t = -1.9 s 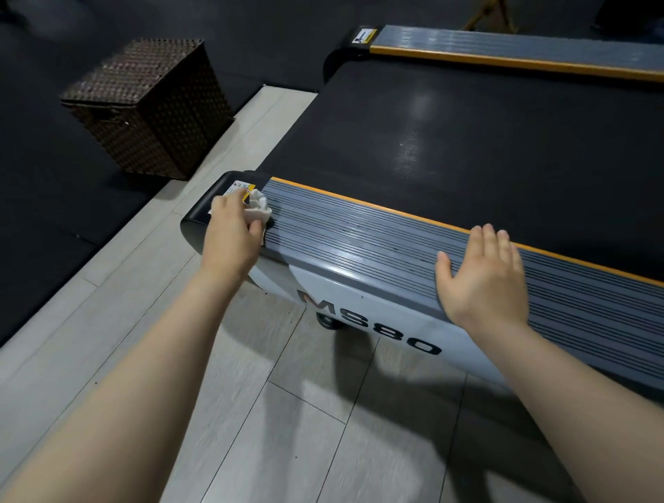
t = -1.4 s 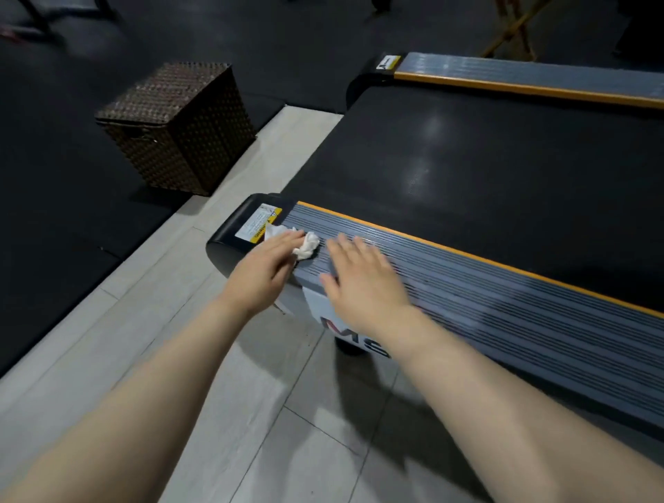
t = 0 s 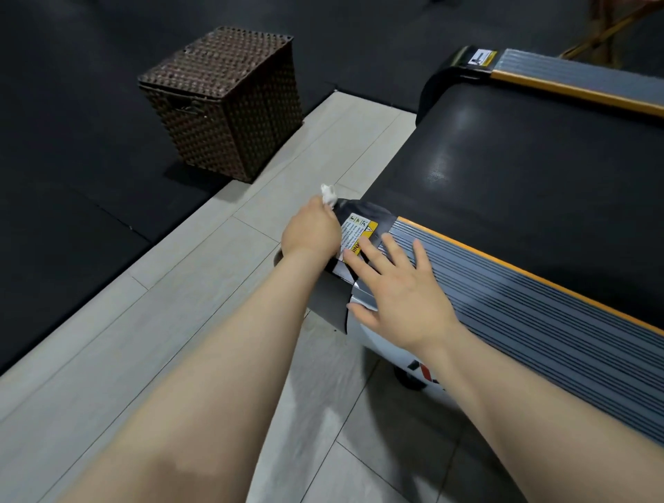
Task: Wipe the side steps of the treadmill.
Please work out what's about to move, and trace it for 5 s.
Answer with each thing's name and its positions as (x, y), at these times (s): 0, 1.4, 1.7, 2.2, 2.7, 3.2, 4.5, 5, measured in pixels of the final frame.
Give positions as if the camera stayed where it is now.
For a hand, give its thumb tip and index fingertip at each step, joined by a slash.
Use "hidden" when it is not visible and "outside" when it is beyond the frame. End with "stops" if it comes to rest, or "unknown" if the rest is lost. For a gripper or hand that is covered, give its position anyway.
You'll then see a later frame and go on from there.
crumpled white wipe: (328, 196) (285, 280) (332, 289) (327, 329) (382, 317) (457, 400) outside outside
left hand: (321, 201)/(321, 209) (298, 285)/(290, 279) (344, 302)/(322, 280) (344, 334)/(353, 323) (394, 329)/(369, 310) (493, 405)/(466, 386) outside outside
right hand: (351, 305)/(352, 254) (347, 298)/(349, 244) (348, 299)/(348, 246) (354, 290)/(349, 249) (435, 263)/(411, 253) outside outside outside

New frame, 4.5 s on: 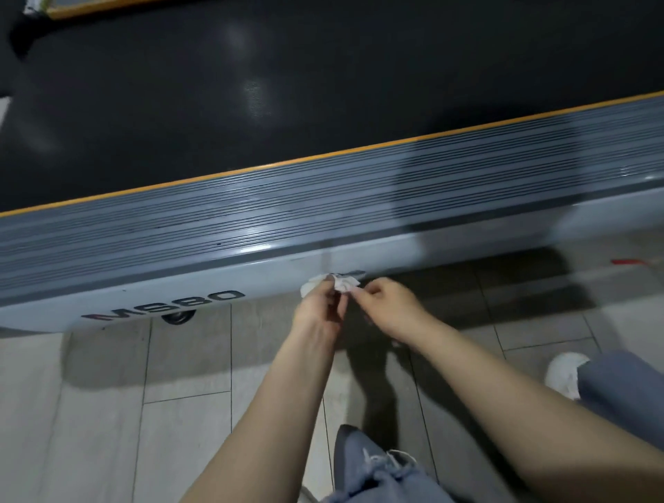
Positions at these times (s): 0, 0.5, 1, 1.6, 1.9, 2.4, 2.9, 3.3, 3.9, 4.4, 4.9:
crumpled white wipe: (334, 283) (291, 279) (382, 252) (524, 233) outside (623, 199) (621, 243) (604, 256) (624, 249) (588, 241) (598, 241)
left hand: (336, 277)/(337, 280) (240, 294)/(245, 269) (392, 155)/(428, 122) (503, 170)/(512, 148) (507, 168)/(514, 146) (506, 169)/(516, 145) (506, 167)/(513, 147) (506, 167)/(513, 148) (505, 167)/(516, 148) (505, 165)/(515, 147) (520, 164)/(504, 152)
right hand: (350, 291)/(356, 301) (297, 278)/(292, 275) (394, 254)/(387, 246) (530, 223)/(525, 216) (658, 196)/outside (610, 173)/(596, 186) (659, 202)/(605, 222) (651, 214)/(589, 226) (612, 230)/(600, 225) (618, 227)/(606, 224) (639, 219)/(616, 217)

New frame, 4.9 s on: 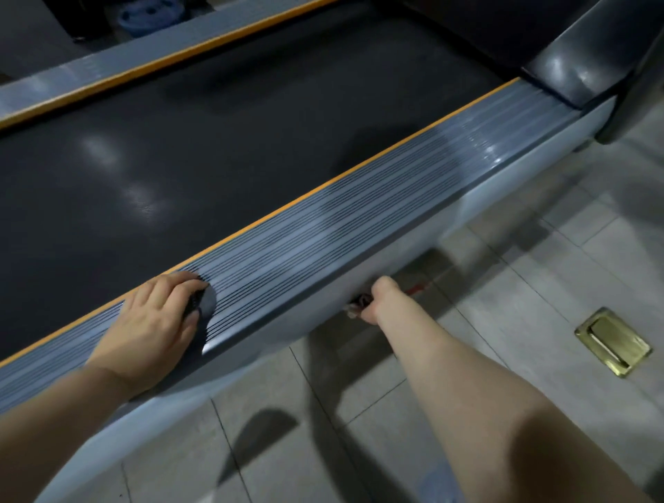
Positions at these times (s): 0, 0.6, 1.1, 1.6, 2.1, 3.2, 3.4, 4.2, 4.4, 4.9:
crumpled white wipe: (355, 306) (385, 283) (426, 252) (462, 205) (477, 189) (498, 204) (489, 208) (578, 117) (510, 199) (559, 158)
left hand: (196, 311)/(199, 289) (415, 202)/(422, 174) (421, 196)/(425, 179) (437, 172)/(428, 160) (436, 173)/(428, 161) (434, 178)/(426, 164) (435, 178)/(427, 165) (533, 142)/(534, 113) (530, 147)/(535, 117) (540, 144)/(529, 120)
right hand: (373, 279)/(363, 278) (387, 261)/(380, 257) (429, 231)/(418, 228) (463, 202)/(463, 198) (479, 197)/(485, 187) (494, 201)/(483, 199) (496, 198)/(480, 196) (578, 121)/(580, 117) (529, 181)/(514, 180) (552, 159)/(543, 159)

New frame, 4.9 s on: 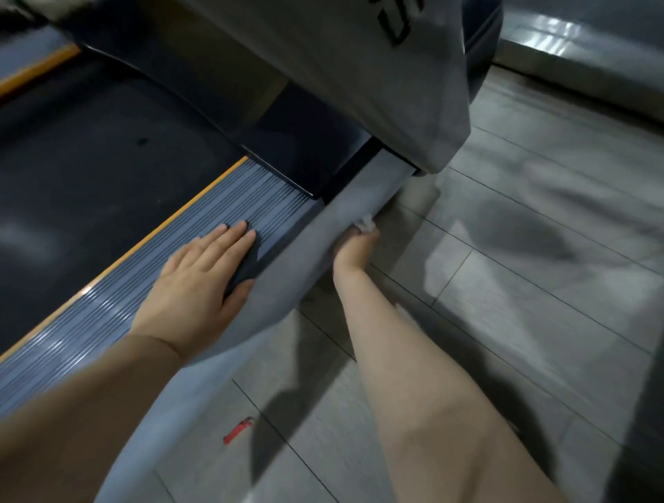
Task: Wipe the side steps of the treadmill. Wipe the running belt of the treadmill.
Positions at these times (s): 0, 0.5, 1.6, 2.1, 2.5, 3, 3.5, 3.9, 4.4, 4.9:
crumpled white wipe: (363, 224) (384, 205) (410, 181) (319, 277) (254, 396) (3, 434) outside outside outside outside
left hand: (251, 277)/(250, 230) (243, 269)/(254, 236) (242, 269)/(256, 235) (242, 268)/(256, 235) (240, 332)/(254, 278) outside outside outside outside outside
right hand: (353, 229)/(350, 225) (374, 207)/(373, 201) (387, 189)/(394, 171) (308, 275)/(305, 267) (248, 386)/(240, 371) (27, 454)/(2, 427) outside outside outside outside

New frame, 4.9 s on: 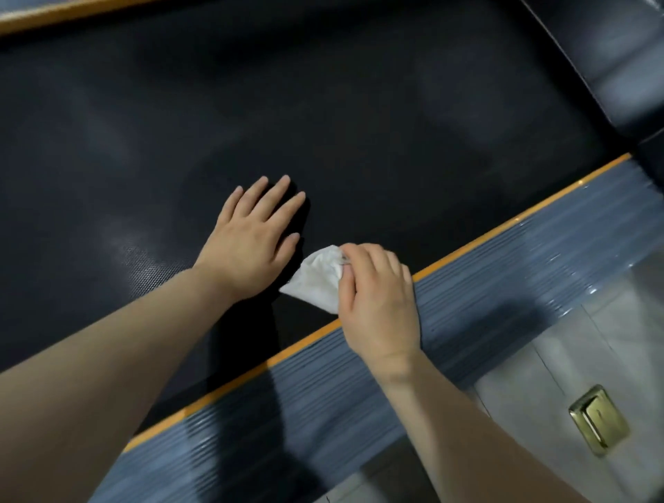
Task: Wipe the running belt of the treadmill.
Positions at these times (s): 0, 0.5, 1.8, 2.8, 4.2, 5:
crumpled white wipe: (319, 278) (317, 279) (566, 152) (552, 87) (558, 96) (551, 60)
left hand: (293, 233)/(297, 194) (332, 180)/(330, 153) (366, 86)/(371, 63) stops
right hand: (352, 266)/(344, 252) (343, 269)/(339, 259) (589, 147)/(593, 149) (549, 118)/(543, 94) (559, 90)/(572, 98) (551, 70)/(533, 70)

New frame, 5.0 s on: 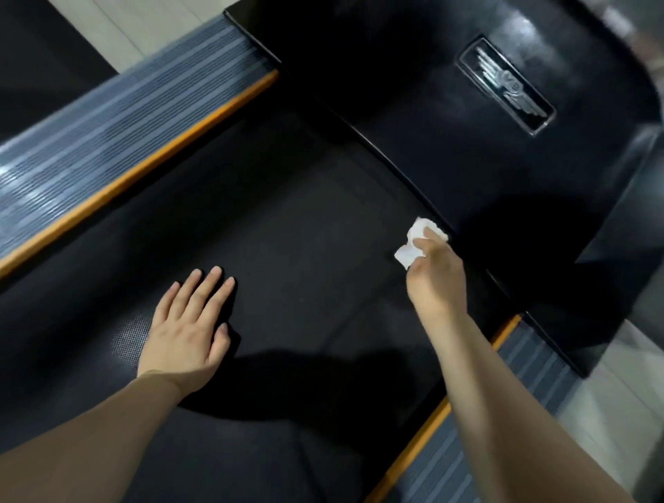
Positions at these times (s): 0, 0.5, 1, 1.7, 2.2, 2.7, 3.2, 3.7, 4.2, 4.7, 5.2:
crumpled white wipe: (418, 241) (472, 283) (290, 150) (475, 284) (344, 160) (437, 251) (218, 139) (383, 229) (460, 299) (272, 198) (308, 236)
left hand: (224, 326)/(228, 281) (223, 327)/(227, 282) (224, 327)/(228, 282) (215, 318)/(222, 276) (203, 309)/(212, 263) stops
right hand: (420, 256)/(404, 250) (483, 302)/(487, 308) (311, 162)/(314, 148) (470, 312)/(474, 312) (342, 181)/(351, 169) (442, 272)/(449, 268) (240, 160)/(240, 151) (372, 250)/(380, 226) (449, 335)/(466, 319) (288, 216)/(290, 199) (310, 257)/(302, 229)

